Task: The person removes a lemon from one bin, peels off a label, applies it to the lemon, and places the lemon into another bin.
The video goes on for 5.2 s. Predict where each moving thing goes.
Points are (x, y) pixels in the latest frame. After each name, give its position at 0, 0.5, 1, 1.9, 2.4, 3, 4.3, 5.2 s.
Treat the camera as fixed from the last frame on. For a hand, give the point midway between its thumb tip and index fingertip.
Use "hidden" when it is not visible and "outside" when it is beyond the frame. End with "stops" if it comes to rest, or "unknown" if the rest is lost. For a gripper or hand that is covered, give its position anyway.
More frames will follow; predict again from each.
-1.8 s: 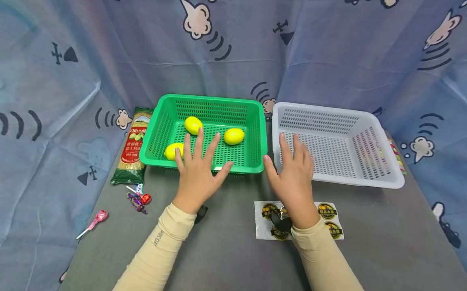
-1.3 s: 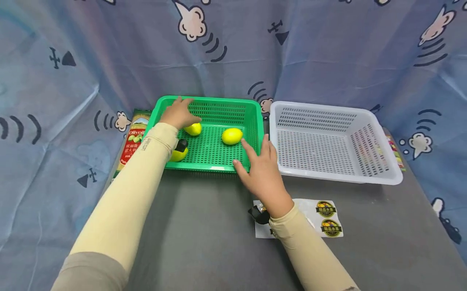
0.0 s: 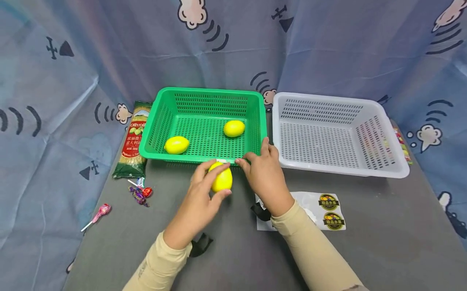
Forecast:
yellow lemon: (220, 177) (226, 186) (226, 186) (226, 186) (226, 186) (235, 186) (243, 195) (237, 196)
round black and gold sticker: (271, 204) (271, 204) (271, 204) (275, 201) (285, 203) (258, 192) (244, 194) (240, 192)
left hand: (238, 176) (243, 185) (278, 209) (281, 199) (277, 199) (248, 185) (247, 183) (235, 180)
right hand: (250, 159) (251, 158) (296, 186) (293, 200) (301, 205) (276, 194) (248, 183) (248, 185)

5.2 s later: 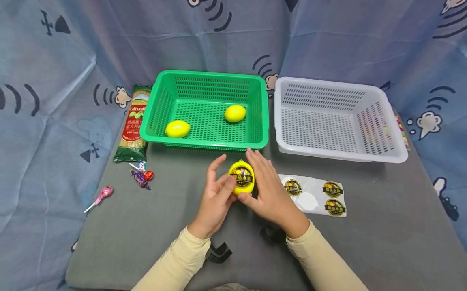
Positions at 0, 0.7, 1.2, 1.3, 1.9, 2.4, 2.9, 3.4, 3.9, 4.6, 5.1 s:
yellow lemon: (242, 178) (226, 173) (227, 162) (233, 158) (310, 114) (324, 135) (313, 131) stops
yellow lemon: (177, 129) (177, 129) (177, 129) (177, 129) (177, 129) (177, 129) (177, 129) (177, 129) (180, 131) (190, 126) (221, 160)
round black and gold sticker: (242, 177) (224, 169) (228, 155) (235, 150) (313, 110) (313, 113) (312, 116) (310, 122) stops
left hand: (237, 166) (236, 164) (242, 160) (250, 154) (323, 114) (325, 117) (255, 159) (203, 126) (193, 125) (207, 125) (235, 165)
right hand: (250, 170) (253, 178) (331, 149) stops

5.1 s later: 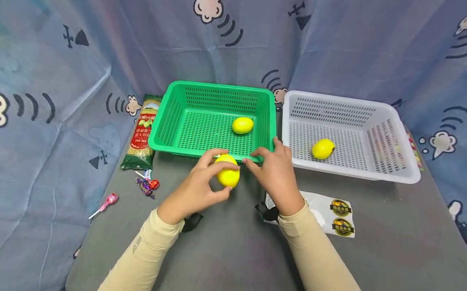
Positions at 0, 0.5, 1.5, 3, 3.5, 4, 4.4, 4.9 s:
yellow lemon: (227, 171) (232, 192) (233, 187) (255, 194) (257, 196) (252, 196) (252, 196) (235, 187)
round black and gold sticker: hidden hidden (287, 216) (260, 198) (259, 198) (257, 197) (255, 197) (234, 185)
left hand: (241, 178) (249, 198) (293, 209) (258, 188) (260, 189) (255, 189) (256, 189) (237, 177)
right hand: (256, 159) (270, 160) (300, 214) (275, 201) (275, 198) (286, 184) (261, 186) (270, 189)

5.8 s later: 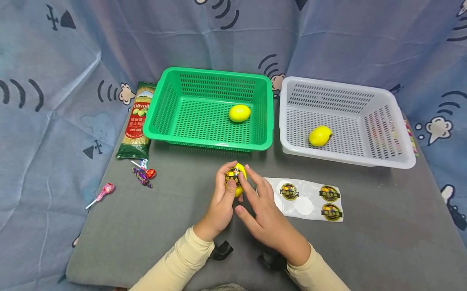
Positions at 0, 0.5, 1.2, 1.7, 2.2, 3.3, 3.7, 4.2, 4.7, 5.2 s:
yellow lemon: (236, 179) (235, 179) (233, 176) (244, 162) (307, 123) (310, 137) stops
yellow lemon: (239, 113) (239, 113) (239, 113) (239, 113) (239, 113) (239, 113) (239, 113) (241, 114) (248, 105) (249, 106)
round black and gold sticker: (233, 178) (234, 178) (232, 175) (247, 161) (313, 123) hidden hidden hidden hidden hidden
left hand: (245, 170) (246, 171) (248, 170) (263, 161) (329, 124) (241, 160) (237, 141) (249, 114) (256, 107) (260, 103)
right hand: (247, 190) (249, 189) (282, 173) (344, 156) (343, 154) (298, 135) (254, 147) (253, 149) unknown

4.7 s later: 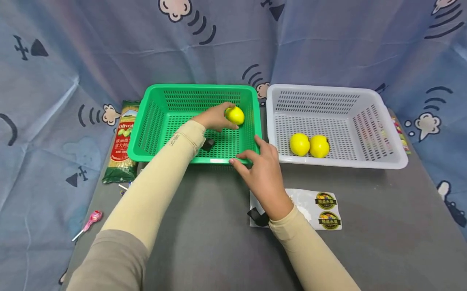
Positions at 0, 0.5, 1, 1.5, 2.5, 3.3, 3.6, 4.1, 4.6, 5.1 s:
yellow lemon: (235, 116) (236, 116) (236, 116) (226, 103) (219, 196) (230, 193) (230, 193) (230, 193) (235, 190) (234, 185)
round black and gold sticker: (283, 202) (283, 202) (283, 202) (283, 202) (283, 202) (275, 203) (282, 209) (296, 207) (281, 191) (255, 181)
white sticker backing sheet: (299, 208) (299, 208) (299, 208) (299, 208) (299, 208) (286, 207) (286, 211) (280, 207) (274, 207) (274, 207)
left hand: (244, 116) (247, 112) (250, 113) (243, 108) (256, 201) (286, 200) (293, 204) (289, 201) (250, 178) (247, 174)

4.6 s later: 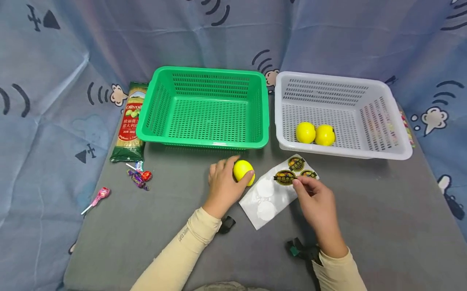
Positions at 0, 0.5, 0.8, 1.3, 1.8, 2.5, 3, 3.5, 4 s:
yellow lemon: (243, 172) (243, 167) (244, 171) (242, 172) (242, 175) (251, 177) (236, 171) (230, 173) hidden
round black and gold sticker: (285, 178) (260, 166) (248, 171) (244, 177) (242, 175) (253, 181) (233, 169) (227, 173) hidden
left hand: (255, 164) (253, 159) (249, 158) (249, 164) (245, 160) (249, 163) (242, 164) (243, 168) unknown
right hand: (301, 180) (276, 168) (265, 171) (259, 175) (260, 169) (256, 166) (250, 175) (250, 179) unknown

